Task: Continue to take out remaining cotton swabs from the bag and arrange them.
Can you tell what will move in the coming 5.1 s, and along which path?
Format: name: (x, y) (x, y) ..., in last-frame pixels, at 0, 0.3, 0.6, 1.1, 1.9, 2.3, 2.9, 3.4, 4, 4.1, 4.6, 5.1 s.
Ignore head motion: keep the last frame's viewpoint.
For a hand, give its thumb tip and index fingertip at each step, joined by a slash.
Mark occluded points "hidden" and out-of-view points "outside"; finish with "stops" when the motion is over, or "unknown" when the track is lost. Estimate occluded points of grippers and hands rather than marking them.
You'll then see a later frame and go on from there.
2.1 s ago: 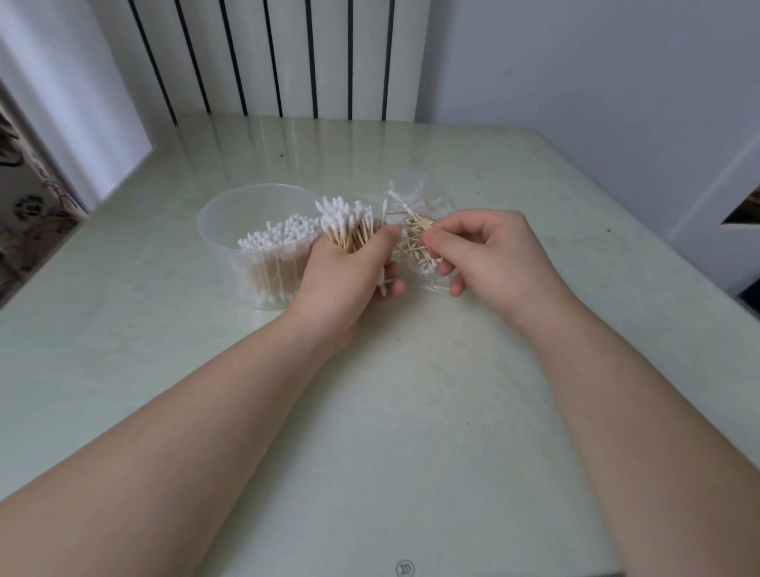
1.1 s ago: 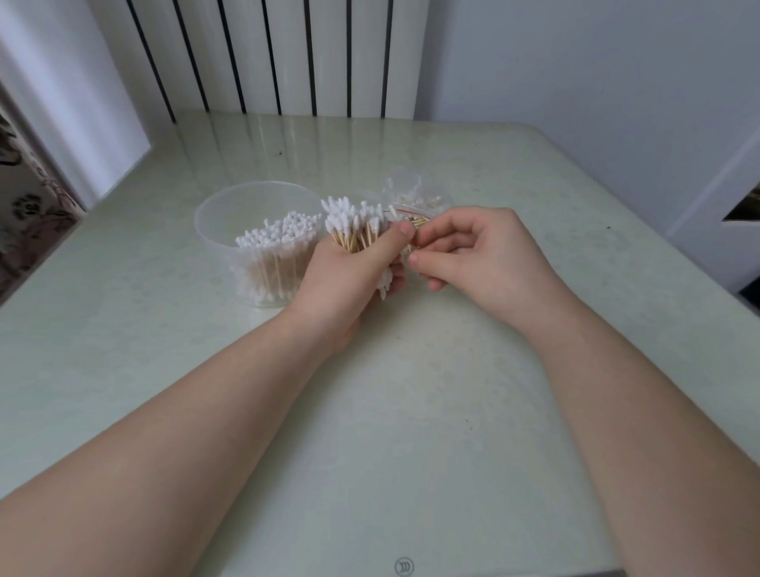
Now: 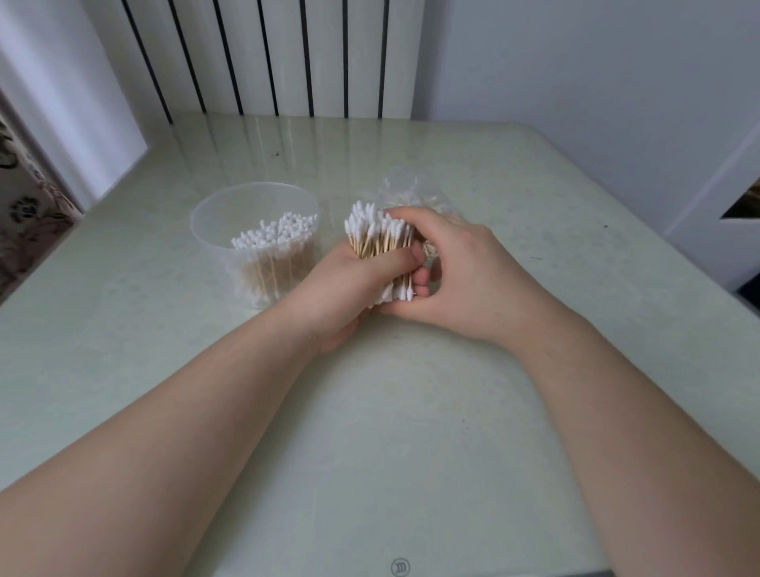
large bundle of cotton swabs: (380, 243) (356, 235) (360, 236) (367, 238) (353, 234) (360, 235) (347, 234) (351, 235) (358, 237) (358, 237) (361, 241) (354, 238)
small bunch of cotton swabs: hidden hidden (436, 248) (430, 245) (437, 209) (432, 208) (422, 223) (406, 249) (413, 239) (414, 240) (430, 219) (413, 236)
left hand: (421, 254)/(423, 257) (398, 235)/(398, 240) (400, 238)/(398, 243) (405, 246)/(416, 246) (395, 233)/(402, 233) (410, 229)/(413, 238) (393, 228)/(397, 244) (399, 222)/(399, 244) (396, 229)/(405, 247) (397, 231)/(410, 244) (401, 250)/(401, 249) (401, 226)/(402, 241)
right hand: (381, 299)/(381, 211) (427, 266)/(400, 238) (422, 255)/(423, 240) (426, 246)/(425, 243) (426, 211)/(420, 228) (416, 216)/(408, 221) (412, 230)/(409, 247) (403, 244)/(397, 256) (413, 239)/(411, 248) (408, 238)/(403, 244) (430, 221)/(426, 234) (412, 241)/(405, 225)

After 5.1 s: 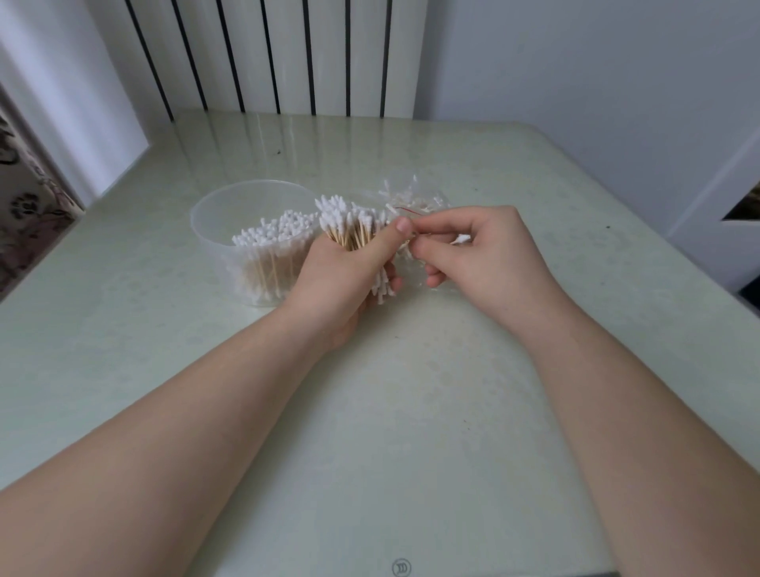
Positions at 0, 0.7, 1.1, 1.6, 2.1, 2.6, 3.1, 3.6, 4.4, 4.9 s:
large bundle of cotton swabs: (356, 237) (357, 235) (363, 237) (366, 240) (368, 241) (369, 243) (373, 243) (379, 243) (388, 246) (393, 247)
small bunch of cotton swabs: (416, 236) (415, 248) (412, 249) (439, 233) (412, 247) hidden hidden hidden hidden hidden
left hand: (404, 226)/(405, 240) (386, 233)/(405, 242) (398, 232)/(412, 248) (412, 247)/(408, 237) (412, 241)/(421, 239) (414, 250)/(417, 247) (420, 258)/(423, 257) (423, 252)/(429, 257) (429, 266)/(435, 256) (432, 266)/(439, 255)
right hand: (415, 241)/(408, 224) (414, 265)/(404, 247) (409, 256)/(402, 260) (426, 225)/(423, 240) (415, 229)/(406, 202) (411, 243)/(401, 197) (374, 316)/(382, 197) (397, 297)/(385, 205) (379, 299)/(379, 214) (374, 307)/(383, 213)

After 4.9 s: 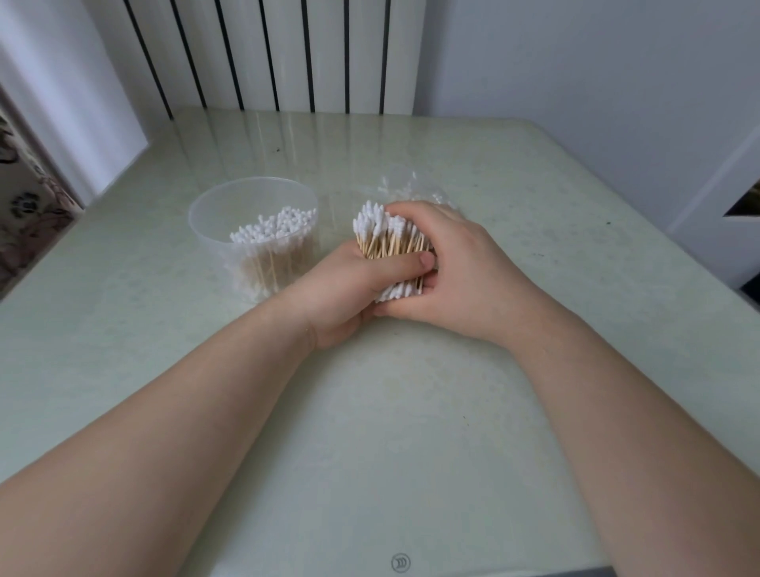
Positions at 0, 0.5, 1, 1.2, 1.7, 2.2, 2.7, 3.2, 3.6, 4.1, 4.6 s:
large bundle of cotton swabs: (392, 244) (388, 244) (366, 235) (367, 235) (373, 238) (364, 235) (358, 234) (356, 233) (355, 233) (348, 230) (356, 233)
small bunch of cotton swabs: hidden hidden hidden hidden (425, 248) (433, 216) (442, 204) (423, 213) (409, 229) (445, 244) (445, 229)
left hand: (430, 263)/(437, 251) (425, 257)/(428, 253) (405, 233)/(405, 236) (408, 236)/(408, 243) (409, 247)/(414, 245) (400, 242)/(400, 239) (397, 238)/(399, 233) (404, 226)/(413, 220) (398, 225)/(423, 219) (391, 229)/(404, 227) (407, 223)/(410, 228)
right hand: (373, 303)/(381, 209) (374, 310)/(383, 187) (423, 250)/(411, 217) (422, 257)/(409, 231) (427, 250)/(414, 245) (438, 219)/(431, 212) (447, 208)/(444, 199) (417, 224)/(413, 213) (409, 238)/(403, 227) (430, 235)/(433, 247) (420, 234)/(415, 219)

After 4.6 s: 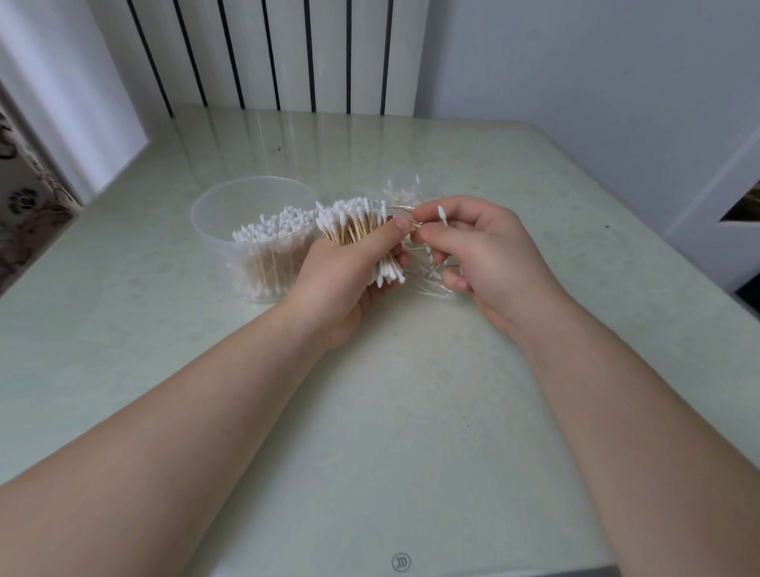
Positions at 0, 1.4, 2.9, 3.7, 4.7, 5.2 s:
large bundle of cotton swabs: (359, 233) (356, 232) (364, 235) (364, 237) (382, 243) (356, 233)
small bunch of cotton swabs: hidden hidden hidden (432, 246) (423, 211) (417, 252)
left hand: (409, 224)/(413, 229) (396, 239)/(402, 243) (400, 242)/(402, 242) (402, 244)/(407, 236) (411, 261)/(408, 261) (401, 222)/(402, 229)
right hand: (422, 236)/(417, 220) (484, 237)/(471, 235) (420, 263)/(415, 245) (432, 243)/(429, 251) (434, 215)/(419, 226) (413, 250)/(411, 277)

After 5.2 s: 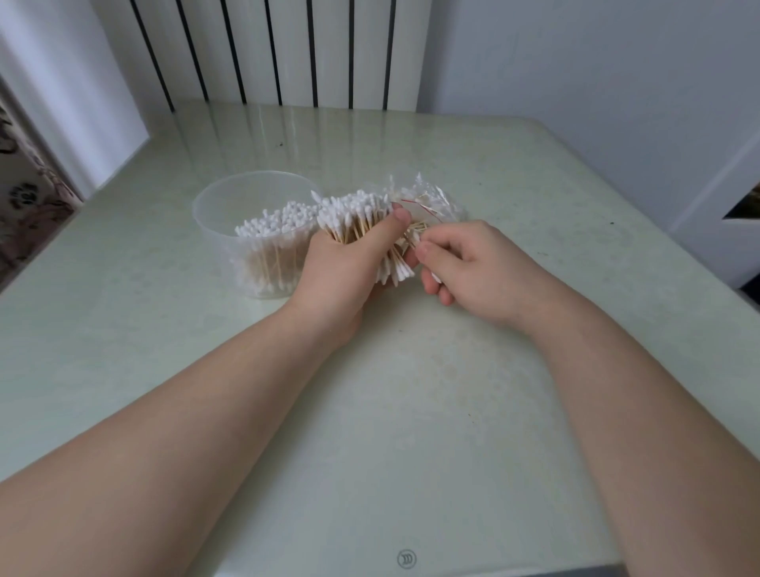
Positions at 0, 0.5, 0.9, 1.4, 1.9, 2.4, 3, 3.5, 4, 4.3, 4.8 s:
large bundle of cotton swabs: (360, 228) (361, 228) (360, 228) (373, 235) (373, 229) (382, 235) (380, 235) (364, 228) (368, 230) stops
small bunch of cotton swabs: (422, 247) (451, 219) (419, 236) hidden hidden hidden hidden hidden hidden hidden hidden
left hand: (406, 217)/(406, 225) (401, 219)/(406, 227) (415, 218)/(417, 218) (413, 231)/(427, 231) (418, 232)/(422, 232) (427, 247)/(429, 244) (424, 243)/(424, 244) (407, 227)/(404, 232) (413, 232)/(411, 238) (413, 235)/(412, 241) (411, 242)/(410, 236)
right hand: (418, 245)/(415, 273) (456, 224)/(450, 239) (416, 240)/(420, 219) (402, 254)/(426, 214) (387, 289)/(397, 199) (389, 305)/(393, 206) (390, 304)/(390, 200) (458, 252)/(426, 231) (440, 261)/(418, 242) (438, 260)/(414, 234) (439, 250)/(425, 242)

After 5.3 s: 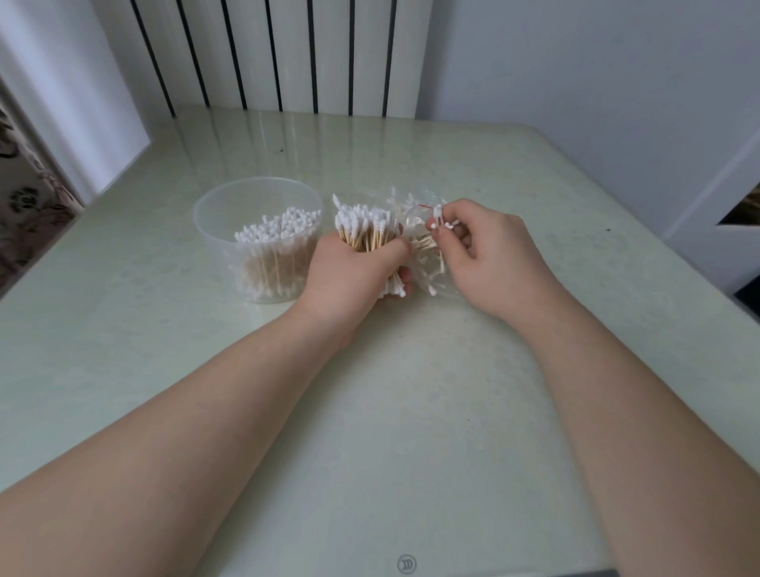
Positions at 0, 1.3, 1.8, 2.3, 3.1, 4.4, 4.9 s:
large bundle of cotton swabs: (368, 239) (370, 242) (381, 246) (377, 244) (383, 247) (371, 243) (368, 242)
clear plastic swab bag: (424, 238) (430, 245) (433, 252) stops
small bunch of cotton swabs: (438, 231) (463, 216) (451, 220) (465, 216) (462, 216) (443, 229) (463, 210)
left hand: (404, 252)/(408, 249) (402, 248)/(405, 263) (420, 249)/(423, 242) (415, 256)/(416, 256) (420, 265)/(412, 275) (417, 243)/(420, 243) (410, 247)/(412, 243)
right hand: (437, 221)/(435, 230) (488, 190)/(470, 195) (464, 199)/(453, 205) (487, 197)/(474, 200) (478, 195)/(470, 203) (447, 217)/(444, 225) (470, 195)/(468, 207)

